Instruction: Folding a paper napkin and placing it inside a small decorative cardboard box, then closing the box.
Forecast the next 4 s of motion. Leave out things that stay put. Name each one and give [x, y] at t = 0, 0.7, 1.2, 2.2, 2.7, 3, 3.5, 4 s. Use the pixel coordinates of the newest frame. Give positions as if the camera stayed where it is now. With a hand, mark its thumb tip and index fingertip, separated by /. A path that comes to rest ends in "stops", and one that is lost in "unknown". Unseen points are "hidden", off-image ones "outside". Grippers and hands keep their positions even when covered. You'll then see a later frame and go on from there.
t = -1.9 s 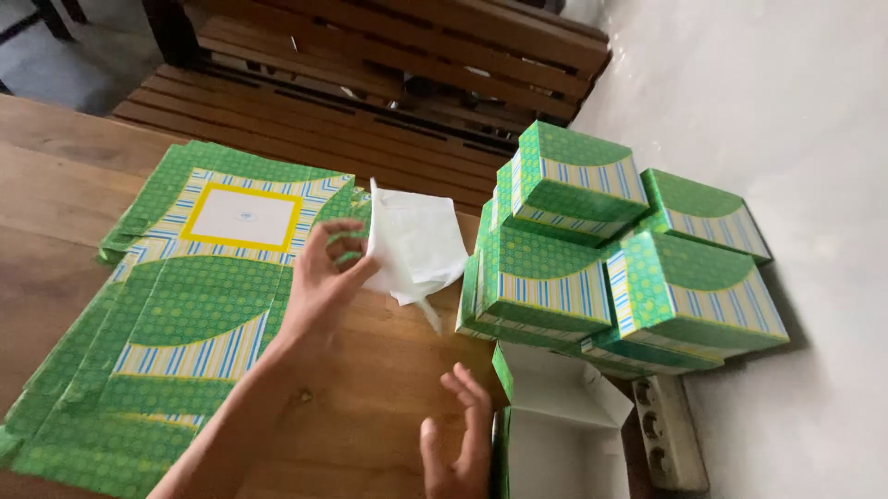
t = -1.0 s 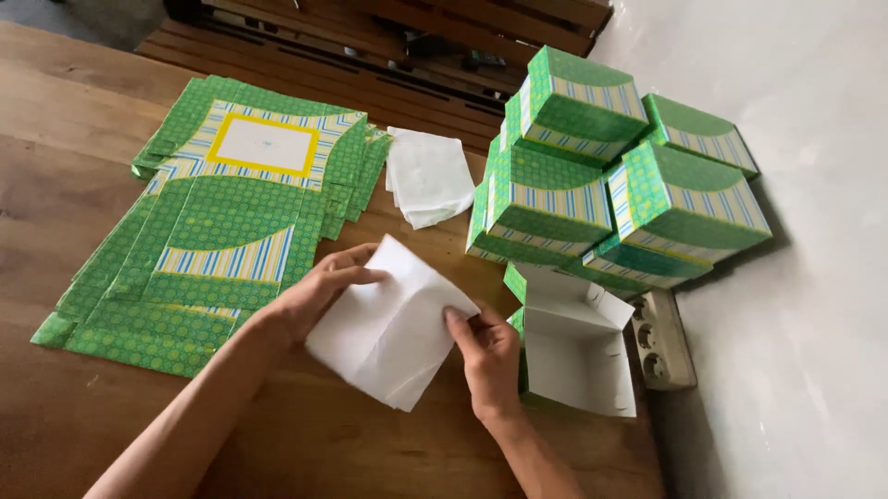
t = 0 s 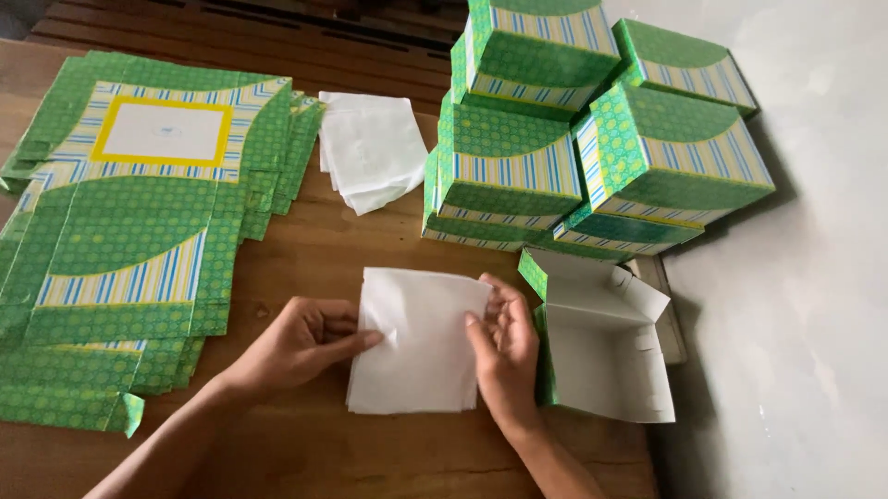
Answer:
white paper napkin: [418, 341] [401, 346] [392, 347] [349, 352] [356, 385] [358, 386] [363, 370] [351, 393]
left hand: [378, 341]/[393, 338] [364, 325]/[362, 342] [318, 312]/[317, 322] [278, 306]/[282, 300] [337, 375]/[343, 375] [329, 355]/[331, 354] [298, 290]/[301, 270] [304, 285]/[305, 263]
right hand: [471, 318]/[483, 279] [464, 335]/[457, 322] [480, 309]/[476, 317] [451, 329]/[464, 286] [417, 358]/[411, 317] [410, 369]/[408, 356] [410, 440]/[402, 428] outside

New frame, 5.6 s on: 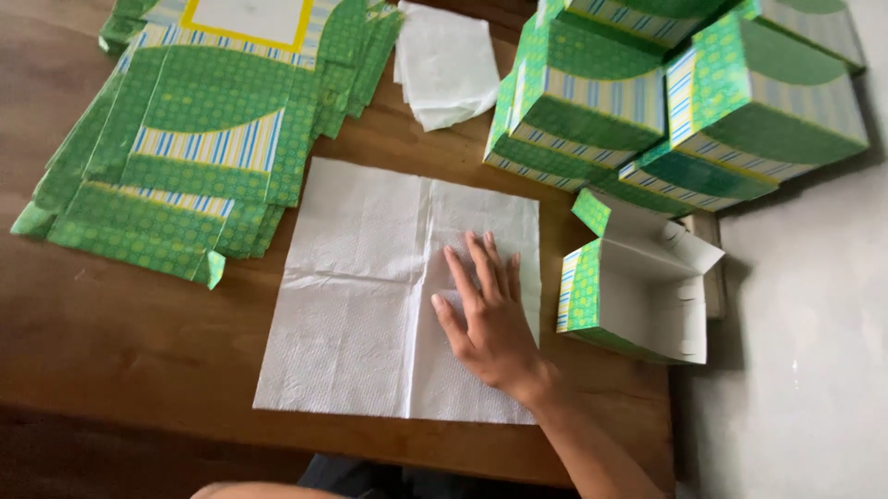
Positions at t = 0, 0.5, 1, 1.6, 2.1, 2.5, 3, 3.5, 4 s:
right hand: [436, 299]/[444, 252] [437, 299]/[446, 252] [441, 300]/[450, 250] [445, 296]/[467, 242] [446, 294]/[487, 234] [398, 244]/[423, 200] [483, 244]/[508, 205] [429, 272]/[432, 224] [418, 311]/[436, 254]

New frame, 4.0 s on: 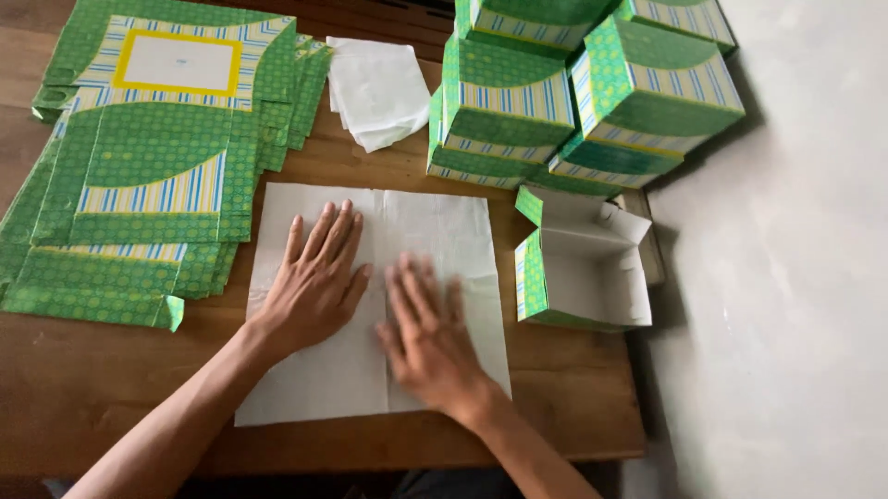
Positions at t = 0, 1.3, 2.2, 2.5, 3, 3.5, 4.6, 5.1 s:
white paper napkin: [380, 295] [379, 294] [372, 292] [362, 315] [368, 323] [385, 353] [359, 327] [373, 358]
left hand: [366, 271]/[359, 216] [371, 397]/[354, 322] [377, 352]/[355, 288] [373, 342]/[356, 299] [397, 375]/[386, 308] [429, 386]/[412, 342] [448, 376]/[453, 331] [414, 462]/[410, 381]
right hand: [378, 324]/[389, 268] [385, 351]/[398, 295] [404, 330]/[423, 278] [413, 381]/[425, 336] [449, 350]/[452, 304] [470, 384]/[470, 352] [497, 339]/[494, 295] [484, 425]/[475, 386]

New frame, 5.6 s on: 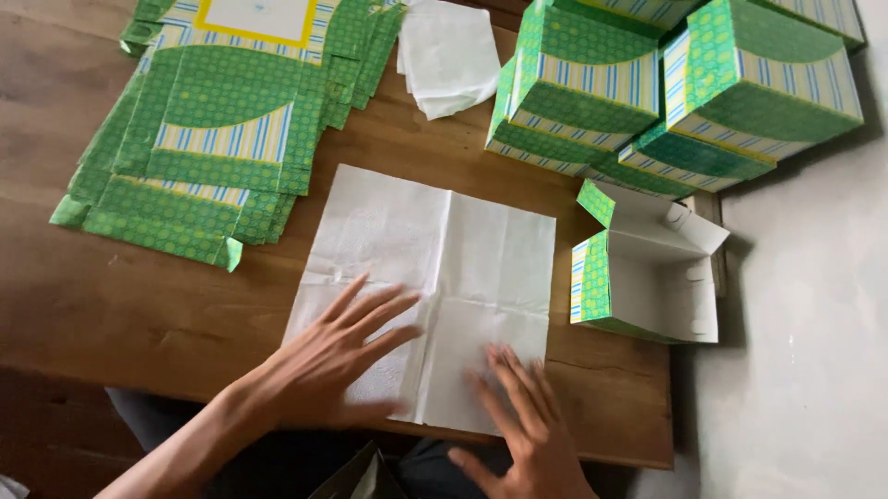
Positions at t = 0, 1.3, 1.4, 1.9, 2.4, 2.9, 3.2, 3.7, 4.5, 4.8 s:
white paper napkin: [430, 294] [419, 264] [419, 261] [423, 260] [424, 258] [421, 259] [421, 259] [423, 264] [418, 267] [414, 266]
left hand: [408, 410]/[422, 335] [330, 249]/[334, 213] [332, 242]/[339, 202] [457, 349]/[457, 300] [461, 369]/[443, 285] [349, 303]/[279, 238] [311, 299]/[278, 234] [315, 299]/[292, 238] [405, 249]/[436, 215] [398, 244]/[433, 214]
right hand: [449, 451]/[470, 374] [494, 245]/[493, 247] [493, 243]/[492, 244] [492, 242]/[487, 237] [496, 241]/[493, 236] [499, 234]/[495, 231] [498, 236]/[493, 232] [496, 234]/[494, 219] [408, 302]/[419, 247] [406, 308]/[414, 253]

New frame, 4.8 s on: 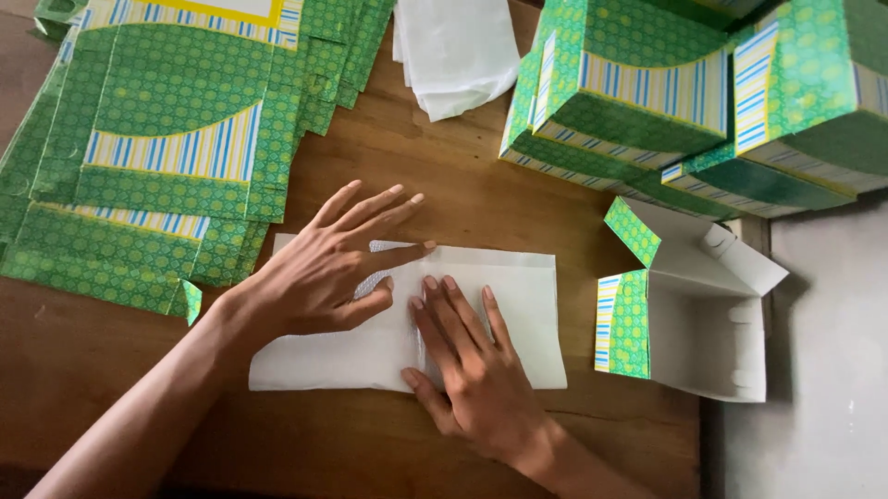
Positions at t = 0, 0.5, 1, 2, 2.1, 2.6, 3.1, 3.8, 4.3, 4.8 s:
left hand: [394, 290]/[436, 249] [394, 288]/[439, 246] [379, 274]/[437, 250] [381, 291]/[438, 263] [388, 295]/[433, 237] [254, 374]/[221, 338] [267, 400]/[244, 331] [355, 386]/[333, 330] [410, 369]/[382, 295] [417, 355]/[388, 281]
right hand: [403, 369]/[414, 302] [400, 380]/[416, 307] [397, 388]/[416, 311] [396, 388]/[413, 313] [395, 387]/[414, 314] [398, 388]/[413, 314] [399, 388]/[412, 317] [400, 386]/[414, 313] [401, 385]/[414, 313] [404, 392]/[418, 315]

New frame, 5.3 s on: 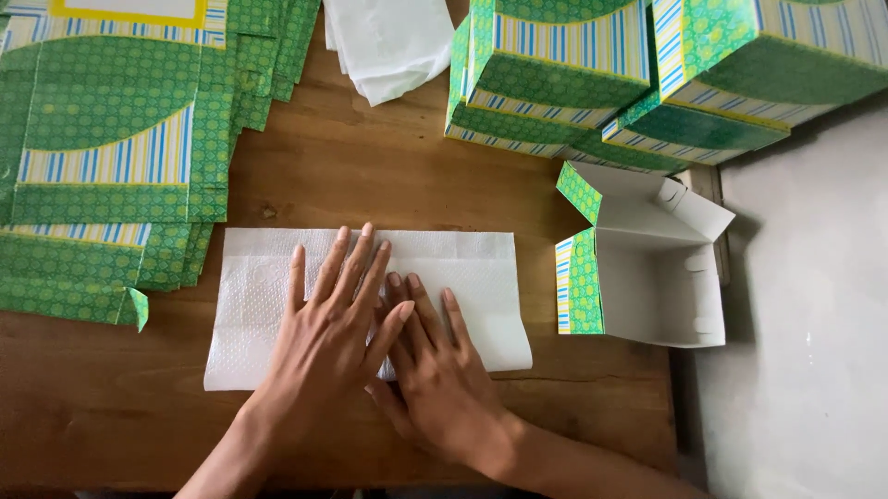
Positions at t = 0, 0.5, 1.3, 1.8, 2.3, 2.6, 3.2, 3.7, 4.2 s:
left hand: [406, 310]/[387, 244] [401, 308]/[386, 245] [324, 348]/[259, 271] [321, 352]/[256, 274] [319, 355]/[256, 276] [440, 434]/[408, 349] [314, 427]/[239, 357] [313, 424]/[239, 357] [389, 448]/[343, 375]
right hand: [363, 374]/[379, 297] [362, 376]/[378, 300] [352, 386]/[367, 302] [335, 422]/[358, 338] [452, 385]/[493, 314] [454, 381]/[497, 311] [452, 388]/[493, 317] [343, 468]/[367, 386] [460, 430]/[491, 363]

